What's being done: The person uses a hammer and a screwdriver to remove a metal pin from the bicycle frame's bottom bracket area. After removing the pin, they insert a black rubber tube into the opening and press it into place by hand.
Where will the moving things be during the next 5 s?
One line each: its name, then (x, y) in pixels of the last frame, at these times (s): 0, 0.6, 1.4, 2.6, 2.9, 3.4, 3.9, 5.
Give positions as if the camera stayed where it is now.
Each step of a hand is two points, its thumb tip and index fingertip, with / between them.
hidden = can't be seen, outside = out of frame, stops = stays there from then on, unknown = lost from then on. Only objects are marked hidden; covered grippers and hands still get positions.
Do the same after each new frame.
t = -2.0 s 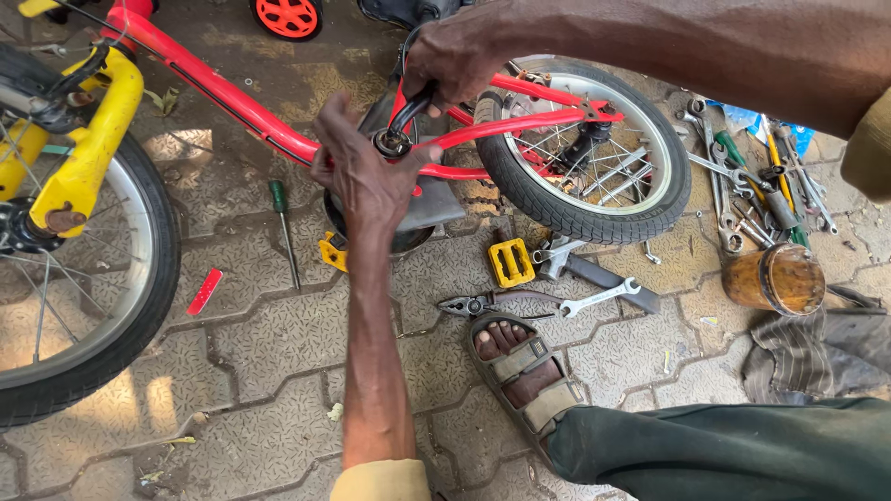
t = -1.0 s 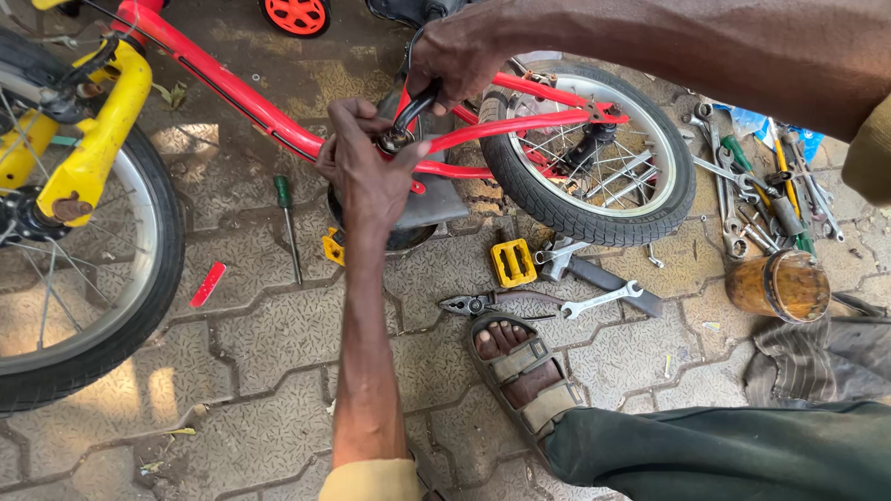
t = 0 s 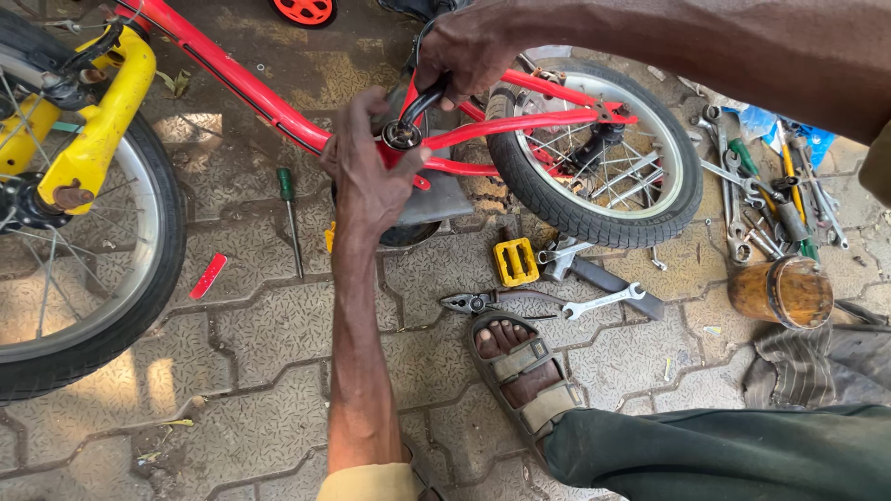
left hand: (425, 149)/(384, 105) (435, 139)/(376, 100) (442, 140)/(382, 91) (429, 130)/(389, 145) (438, 122)/(396, 128) (417, 137)/(383, 122) (421, 125)/(368, 103) (387, 124)/(353, 96)
right hand: (447, 111)/(446, 101) (447, 111)/(451, 99) (449, 114)/(448, 101) (442, 113)/(448, 95) (443, 109)/(445, 102) (445, 111)/(445, 103) (445, 117)/(446, 108) (440, 127)/(451, 114)

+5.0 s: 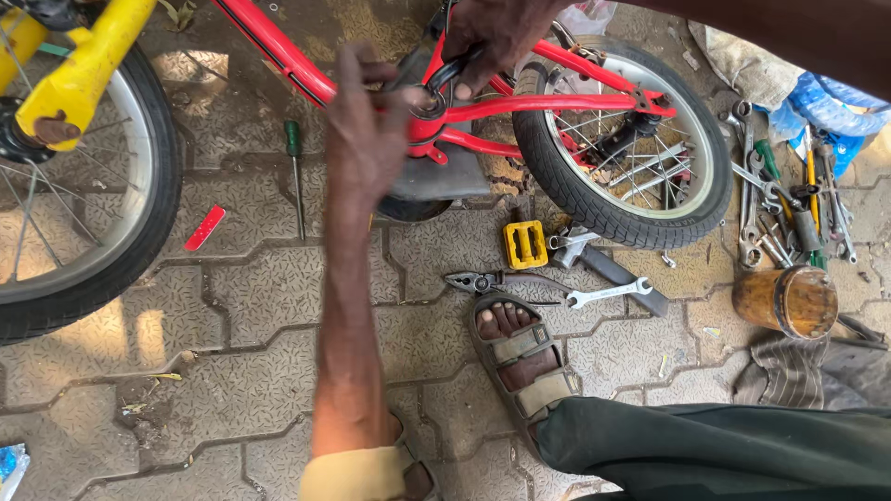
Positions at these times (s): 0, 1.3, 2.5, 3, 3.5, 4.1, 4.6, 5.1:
red and yellow child's bicycle: (409, 122) (387, 121) (373, 138) (374, 138) (373, 141) (373, 142) (379, 132) (371, 133)
left hand: (415, 87)/(381, 53) (343, 204)/(353, 225) (336, 177)/(358, 140) (335, 178)/(357, 143) (334, 180)/(356, 139) (334, 178)/(355, 138) (382, 165)/(370, 156) (379, 167)/(368, 156)
right hand: (464, 99)/(475, 87) (409, 112)/(428, 78) (399, 130)/(384, 105) (385, 122)/(397, 95) (371, 121)/(385, 99) (401, 130)/(372, 110) (402, 114)/(382, 96) (391, 120)/(367, 101)

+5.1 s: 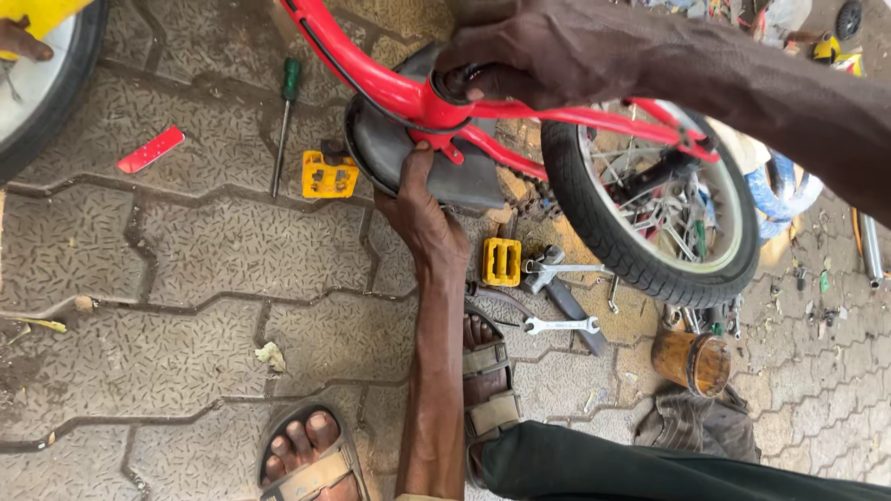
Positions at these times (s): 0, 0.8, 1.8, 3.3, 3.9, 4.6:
left hand: (423, 147)/(398, 127) (423, 157)/(415, 143) (423, 169)/(418, 158) (416, 160)/(415, 153) stops
right hand: (474, 102)/(448, 69) (466, 102)/(457, 58) (429, 80)/(452, 57) (458, 81)/(465, 54) (427, 51)/(469, 56) (424, 52)/(468, 62)

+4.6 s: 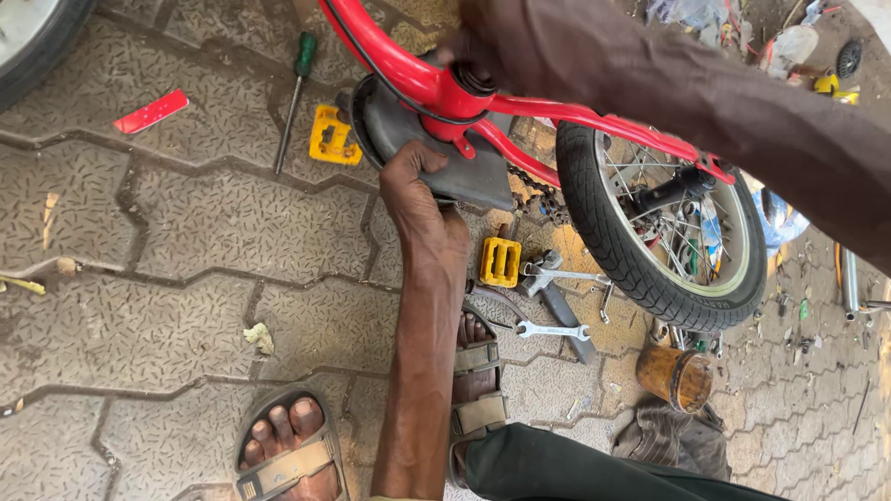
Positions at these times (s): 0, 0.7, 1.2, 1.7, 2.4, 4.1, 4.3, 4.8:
red and yellow child's bicycle: (445, 92) (445, 93) (447, 90) (447, 93) (449, 90) (459, 82) (451, 87) (461, 79)
left hand: (431, 155)/(428, 150) (429, 150)/(426, 153) (432, 153)/(429, 147) (433, 153)/(428, 151) (432, 152)/(426, 156) (431, 140)/(433, 132) (430, 141)/(430, 126) (437, 144)/(431, 134)
right hand: (452, 51)/(494, 65) (495, 86)/(482, 47) (470, 82)/(492, 44) (450, 49)/(496, 55) (487, 84)/(471, 50) (488, 70)/(511, 65) (500, 70)/(528, 63) (515, 89)/(495, 36)

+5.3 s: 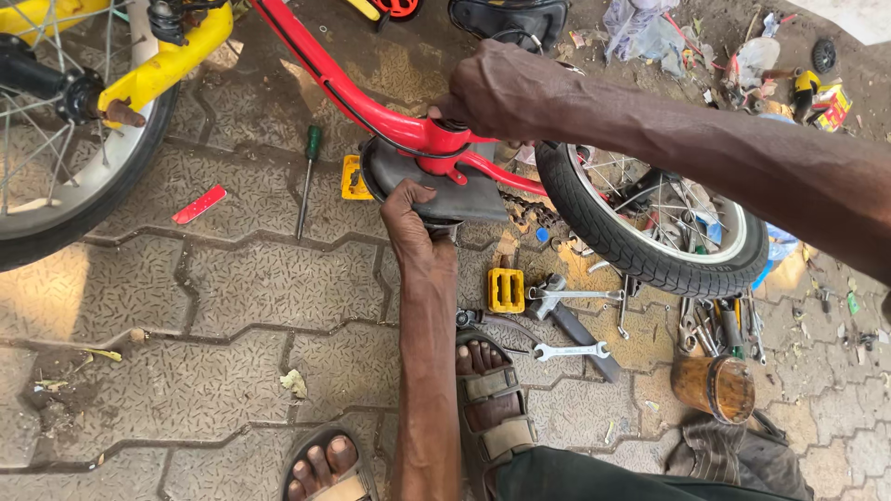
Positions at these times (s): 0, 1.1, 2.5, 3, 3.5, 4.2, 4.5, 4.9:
right hand: (438, 108)/(485, 115) (437, 123)/(478, 111) (437, 120)/(472, 102) (453, 129)/(489, 111) (457, 130)/(486, 109) (466, 125)/(463, 103) (437, 114)/(484, 115) (439, 112)/(488, 116)

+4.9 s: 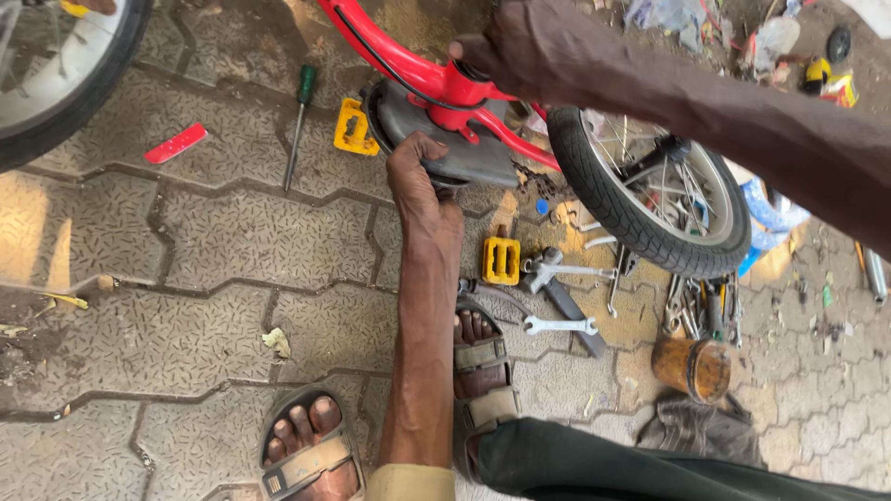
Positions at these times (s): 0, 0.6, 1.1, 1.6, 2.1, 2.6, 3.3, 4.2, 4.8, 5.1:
red and yellow child's bicycle: (445, 86) (456, 107) (448, 95) (451, 95) (450, 96) (458, 99) (453, 94) stops
left hand: (432, 143)/(429, 138) (438, 161)/(429, 131) (437, 153)/(429, 134) stops
right hand: (462, 59)/(514, 69) (476, 84)/(497, 52) (466, 91)/(512, 72) (482, 89)/(521, 75) (475, 85)/(512, 77) (487, 92)/(516, 74) (475, 78)/(510, 65) (474, 67)/(528, 82) (474, 77)/(523, 81) (483, 89)/(507, 69)

